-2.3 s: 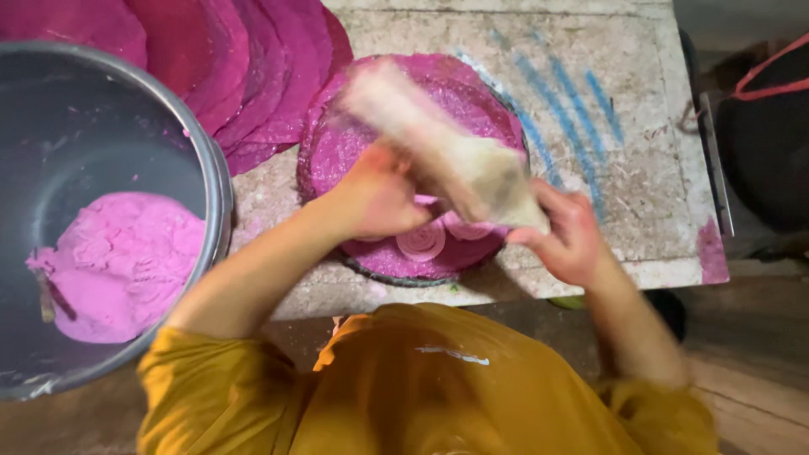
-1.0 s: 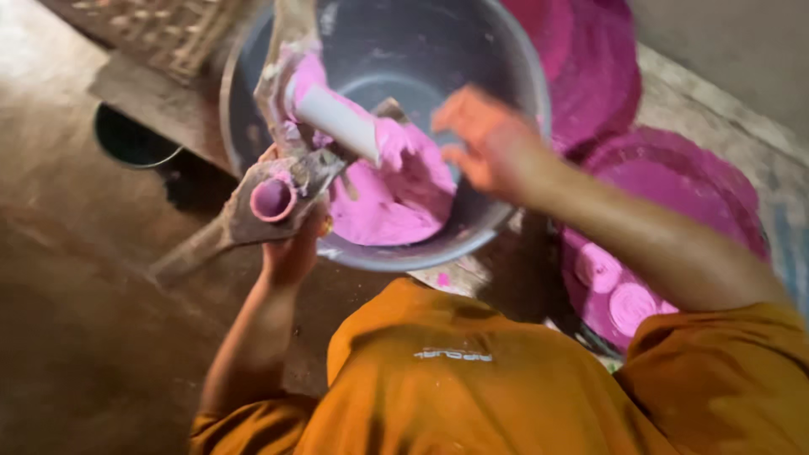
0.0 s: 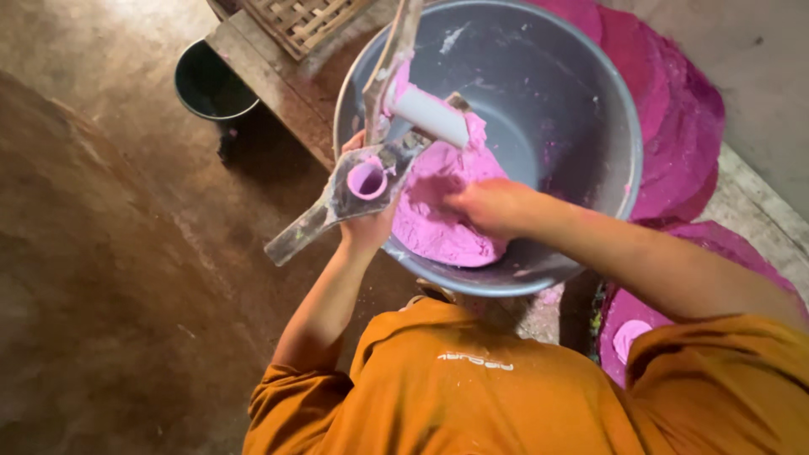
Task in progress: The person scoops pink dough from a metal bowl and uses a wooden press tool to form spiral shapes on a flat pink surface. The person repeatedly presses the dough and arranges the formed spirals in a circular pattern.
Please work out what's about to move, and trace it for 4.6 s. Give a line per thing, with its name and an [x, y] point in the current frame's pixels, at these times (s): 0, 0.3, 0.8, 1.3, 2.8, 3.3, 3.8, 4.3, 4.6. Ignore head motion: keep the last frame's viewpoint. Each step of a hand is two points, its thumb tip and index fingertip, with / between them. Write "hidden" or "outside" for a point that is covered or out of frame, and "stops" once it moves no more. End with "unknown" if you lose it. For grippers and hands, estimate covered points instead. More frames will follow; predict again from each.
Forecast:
wooden dough press: [374, 149] [389, 143] [464, 208] [466, 195] [366, 48] [705, 316] [745, 377] outside outside
thin dough spatula: [487, 217] [515, 231] [503, 228] [493, 215] [486, 195] [439, 201] stops
round tray lined with pink mesh mats: [695, 297] [695, 297] [695, 297] [695, 297] [695, 297] [695, 297] [695, 297] [681, 303] [667, 310]
left hand: [403, 169]/[388, 150] [412, 163]/[394, 125] [484, 224]/[480, 193] [475, 203]/[475, 164] [391, 94]/[389, 67] [624, 335]/[638, 299] [737, 413]/[729, 394] [655, 240]/[639, 208] [595, 279]/[587, 255]
right hand: [464, 215]/[451, 211] [553, 242]/[521, 227] [559, 262]/[544, 234] [561, 259]/[551, 232] [510, 216]/[495, 184] outside [799, 430]/outside outside outside

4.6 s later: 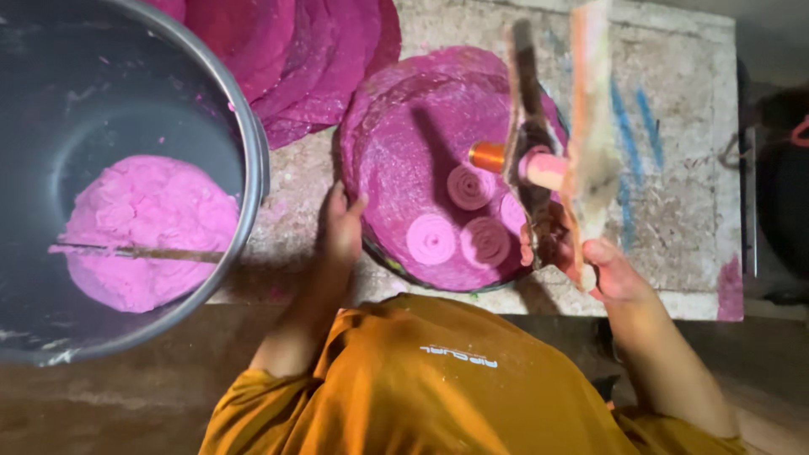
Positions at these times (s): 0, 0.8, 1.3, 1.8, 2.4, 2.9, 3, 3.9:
wooden dough press: [559, 167] [469, 192] [454, 185] [500, 184] [525, 147] [486, 184] [470, 204] [460, 182]
round tray lined with pink mesh mats: [453, 169] [470, 165] stops
left hand: [366, 192]/[352, 169] [358, 97]/[383, 107] [324, 84]/[358, 101] [369, 82]/[424, 85] [415, 212]/[429, 191] [323, 120]/[378, 96] [350, 108]/[417, 77] [334, 91]/[375, 101]
right hand: [594, 247]/[535, 210] [523, 217]/[515, 249] [502, 213]/[497, 245] [570, 218]/[528, 246] [573, 193]/[529, 195] [549, 224]/[505, 236] [530, 226]/[503, 239] [514, 209]/[507, 235]

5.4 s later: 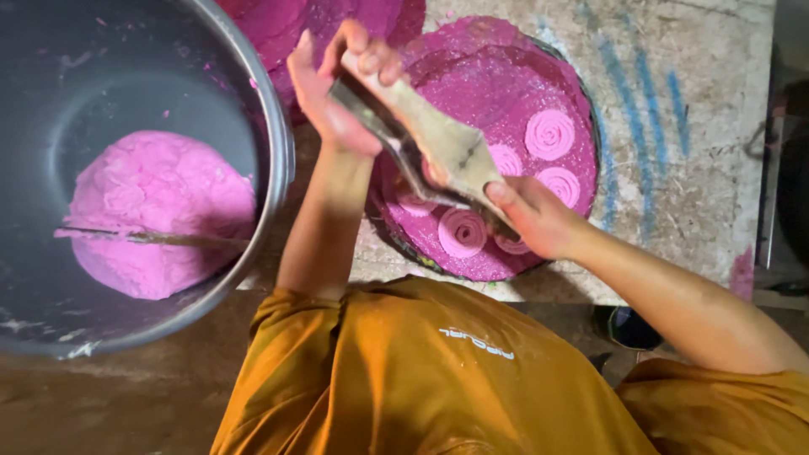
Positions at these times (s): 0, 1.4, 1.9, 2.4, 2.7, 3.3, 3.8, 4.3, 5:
wooden dough press: [445, 154] [630, 131] [629, 162] [611, 182] [615, 190] [627, 211] [619, 207] [619, 199] [510, 150]
left hand: [302, 41]/[354, 54] [412, 70]/[416, 50] [352, 189]/[358, 171] [424, 256]/[443, 238] [447, 205]/[469, 184] [412, 186]/[450, 154] [424, 172]/[438, 167] [418, 173]/[437, 167] [384, 37]/[433, 59]
right hand: [498, 187]/[491, 219] [672, 194]/[595, 178] [663, 229]/[586, 198] [641, 242]/[568, 216] [644, 251]/[574, 226] [646, 270]/[586, 241] [640, 267]/[578, 239] [635, 262]/[575, 236] [552, 168]/[536, 208]

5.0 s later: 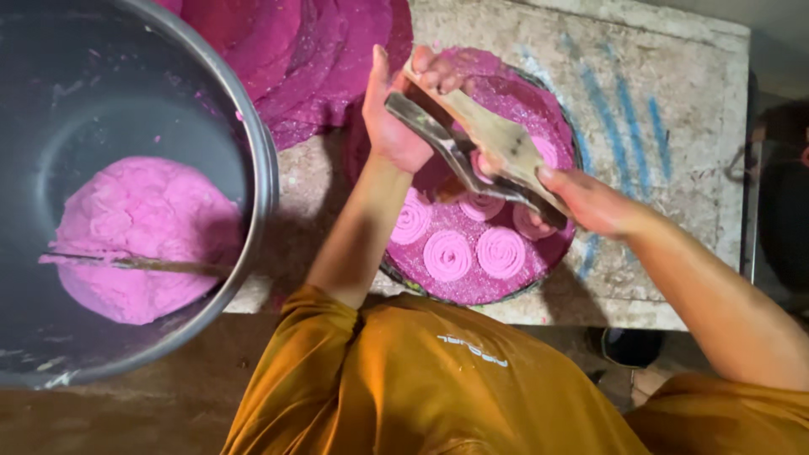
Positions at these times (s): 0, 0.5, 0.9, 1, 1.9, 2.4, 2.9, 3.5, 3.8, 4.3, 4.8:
wooden dough press: [496, 154] [465, 143] [480, 131] [471, 132] [496, 124] [483, 140] [532, 148] [582, 135] [594, 149] [612, 168] [614, 167]
left hand: [369, 52]/[416, 70] [347, 60]/[383, 85] [356, 39]/[400, 66] [344, 35]/[389, 64] [375, 32]/[413, 54] [372, 44]/[405, 67] [455, 147]/[473, 130] [450, 129]/[453, 99] [444, 124]/[450, 108] [440, 123]/[444, 119] [424, 118]/[437, 112]
right hand: [539, 172]/[527, 212] [501, 167]/[501, 178] [521, 153]/[516, 165] [512, 157]/[505, 165] [538, 143]/[541, 168] [529, 161]/[523, 177] [578, 181]/[566, 202] [609, 180]/[582, 204] [618, 209]/[577, 211] [629, 228]/[577, 225] [630, 228]/[580, 222]

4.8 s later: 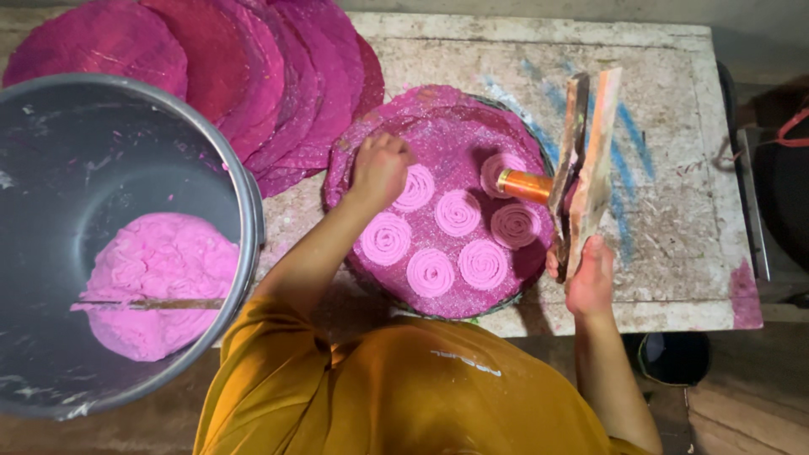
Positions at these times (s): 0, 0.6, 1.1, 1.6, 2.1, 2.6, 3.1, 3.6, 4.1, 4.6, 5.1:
wooden dough press: [579, 183] [414, 357] [229, 434] outside outside outside outside outside outside outside outside
thin dough spatula: [154, 305] [154, 305] [154, 305] [154, 305] [153, 315] [151, 327] [72, 312] outside outside [45, 321] [33, 360]
left hand: [400, 161]/[412, 155] [400, 361]/[410, 335] outside/[265, 428] outside outside outside [24, 380]/outside outside outside outside outside
right hand: [604, 240]/[560, 240] [482, 353]/[466, 282] [368, 454]/[368, 415] [49, 349]/[37, 323] [76, 301]/[75, 292] [167, 345]/[163, 339] [64, 321]/[65, 307] outside outside [62, 331]/[34, 308] [75, 354]/[38, 328]

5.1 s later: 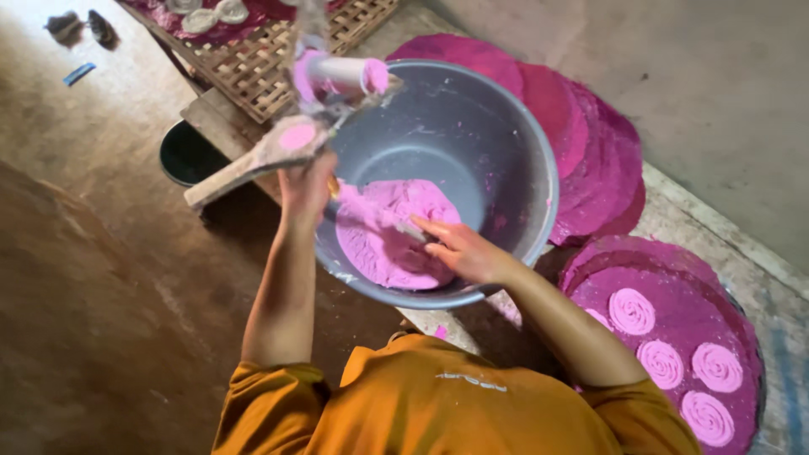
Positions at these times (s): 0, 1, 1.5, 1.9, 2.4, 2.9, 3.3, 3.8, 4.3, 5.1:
wooden dough press: [301, 120] [673, 371] outside [791, 449] [754, 388] [694, 350] [676, 334] [691, 333] [696, 333] [722, 327]
thin dough spatula: [404, 227] [460, 229] stops
round tray lined with pink mesh mats: [660, 344] [660, 344] [603, 318] [611, 328] [636, 348] [678, 346] stops
left hand: [336, 159]/[325, 137] [652, 400]/[683, 387] [609, 241]/[594, 207] [547, 276]/[542, 264] [569, 323]/[548, 267] [644, 239]/[675, 257] [622, 233]/[638, 244] [626, 229]/[645, 242] [630, 225]/[650, 241] [664, 218]/[691, 235]
right hand: [429, 244]/[417, 210] [719, 443]/[740, 374] outside/[728, 452] outside/[717, 444] outside/[696, 423] [725, 397]/[679, 423] [706, 376]/[688, 415] [726, 373]/[702, 402] [732, 374]/[705, 407] [757, 374]/[732, 408]

